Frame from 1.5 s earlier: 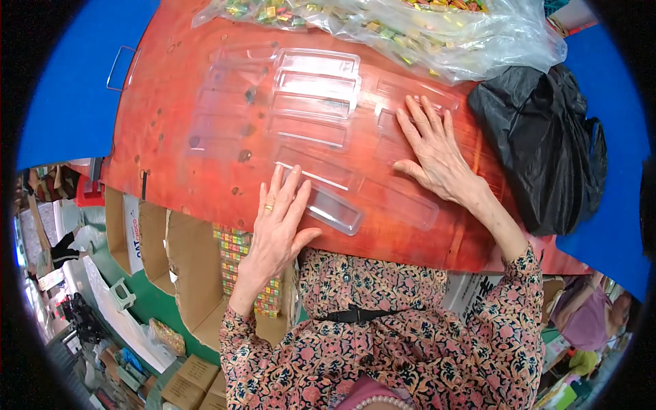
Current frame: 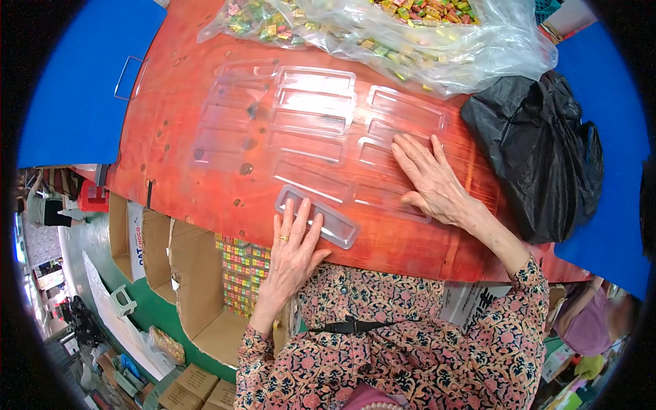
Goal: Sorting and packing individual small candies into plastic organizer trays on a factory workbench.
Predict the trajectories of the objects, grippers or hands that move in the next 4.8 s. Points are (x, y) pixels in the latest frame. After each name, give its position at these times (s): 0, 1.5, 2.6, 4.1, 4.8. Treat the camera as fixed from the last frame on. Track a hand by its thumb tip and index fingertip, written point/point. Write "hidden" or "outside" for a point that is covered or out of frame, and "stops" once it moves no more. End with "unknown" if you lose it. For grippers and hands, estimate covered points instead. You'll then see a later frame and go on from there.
stack of clear plastic trays: (316, 216) (283, 238) (278, 241) (312, 237) (307, 246)
left hand: (326, 253)/(320, 217) (279, 237)/(287, 217) (280, 237)/(283, 222) (335, 260)/(321, 223) (328, 254)/(306, 228)

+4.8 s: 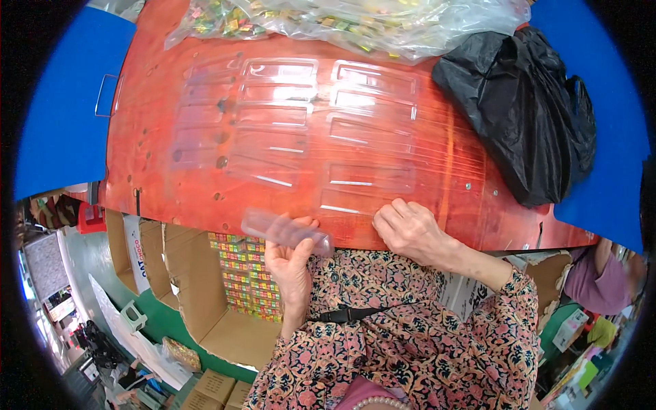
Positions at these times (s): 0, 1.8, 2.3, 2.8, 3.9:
stack of clear plastic trays: (288, 233) (328, 207) (579, 106) (544, 104) hidden
clear plastic tray: (359, 204) (354, 178) stops
left hand: (310, 239)/(286, 215) (364, 234)/(348, 192) (365, 222)/(362, 195) (382, 218)/(382, 200) (363, 3)/outside
right hand: (385, 231)/(387, 222) (367, 223)/(364, 208) (590, 125)/(592, 128) (547, 110)/(548, 115) outside

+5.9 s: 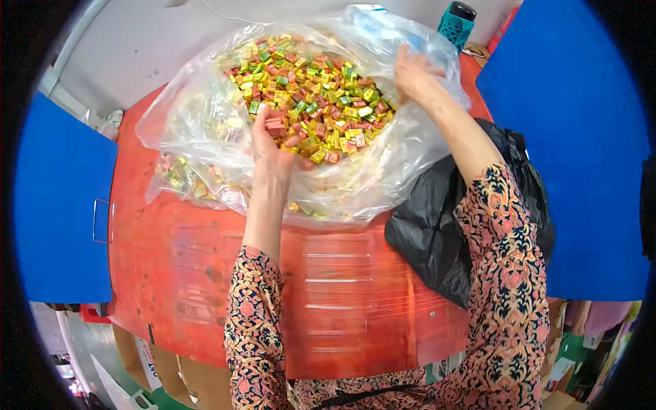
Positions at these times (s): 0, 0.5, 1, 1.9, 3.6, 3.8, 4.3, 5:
large clear bag of candies: (308, 118) (304, 116) (309, 114) (312, 123) (316, 133) stops
handful of wrapped candies: (279, 127) (298, 134) (305, 132) (301, 136) (297, 140) (273, 170) (275, 317) (295, 335)
left hand: (265, 104)/(282, 106) (294, 109)/(301, 115) (298, 107)/(307, 112) (290, 110)/(307, 120) (271, 123)/(288, 115) (249, 147)/(272, 140) (245, 304)/(262, 298) (268, 322)/(287, 318)
right hand: (402, 75)/(409, 54) (383, 47)/(379, 47) (411, 7)/(404, 4) (392, 70)/(398, 68) (325, 75)/(317, 82) (315, 116)/(320, 124) (332, 235)/(340, 233) (338, 223)/(345, 213)

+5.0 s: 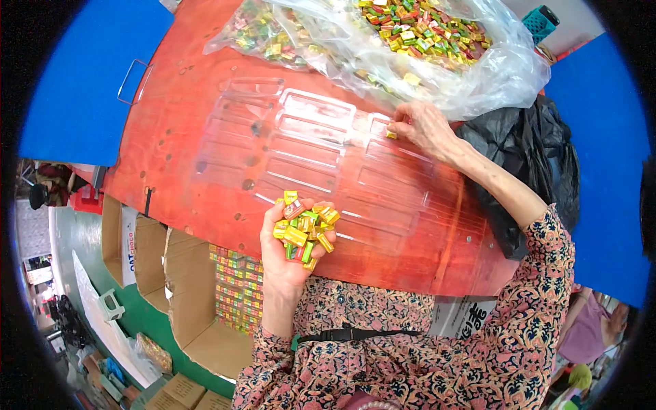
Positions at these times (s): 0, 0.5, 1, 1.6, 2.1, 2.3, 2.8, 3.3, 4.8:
handful of wrapped candies: (303, 230) (305, 222) (302, 233) (287, 232) (293, 231) (289, 230) (289, 228) (293, 225) (305, 223)
left hand: (277, 201)/(304, 201) (277, 197)/(306, 198) (276, 205)/(297, 212) (261, 208)/(271, 219) (265, 203)/(291, 200) (260, 205)/(288, 203) (261, 203)/(289, 200) (265, 199)/(293, 199) (274, 195)/(306, 195)
right hand: (391, 126)/(401, 121) (406, 110)/(400, 124) (421, 130)/(423, 127) (412, 124)/(413, 124) (428, 134)/(426, 132) (421, 135)/(416, 132) (421, 117)/(412, 136) (421, 133)/(410, 125) (425, 31)/(432, 29)

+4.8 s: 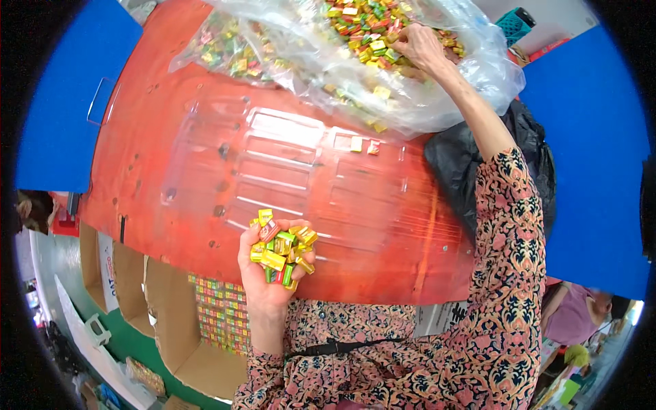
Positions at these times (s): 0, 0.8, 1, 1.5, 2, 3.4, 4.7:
handful of wrapped candies: (282, 250) (287, 246) (286, 248) (295, 241) (290, 227) (294, 226) (296, 226)
left hand: (248, 225)/(279, 222) (257, 220)/(285, 222) (258, 222)/(286, 223) (265, 214)/(298, 214) (269, 208)/(288, 199) (264, 202)/(293, 196) (267, 203)/(295, 198)
right hand: (392, 41)/(399, 38) (379, 139)/(373, 134) (373, 143)/(370, 140) (362, 148)/(358, 144) (308, 261)/(313, 242) (369, 149)/(360, 142) (377, 152)/(369, 146)

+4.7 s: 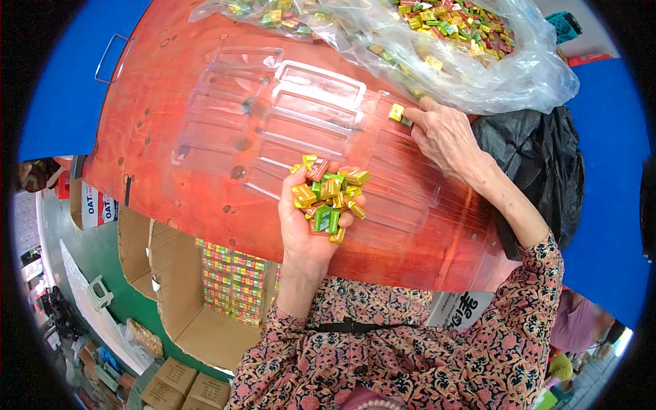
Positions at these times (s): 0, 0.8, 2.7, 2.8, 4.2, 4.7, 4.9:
handful of wrapped candies: (328, 197) (346, 192) (347, 206) (344, 207) (371, 213) stops
yellow wrapped candy: hidden hidden hidden hidden (443, 134) (428, 134) (431, 130)
left hand: (296, 168)/(331, 165) (313, 166)/(337, 164) (318, 176)/(335, 183) (317, 177)/(336, 182) (350, 175)/(388, 187) stops
right hand: (420, 126)/(413, 119) (432, 119)/(420, 110) (415, 110)/(416, 114) (414, 111)/(416, 115) (447, 127)/(448, 123) (438, 129)/(437, 126) (438, 125)/(438, 125)

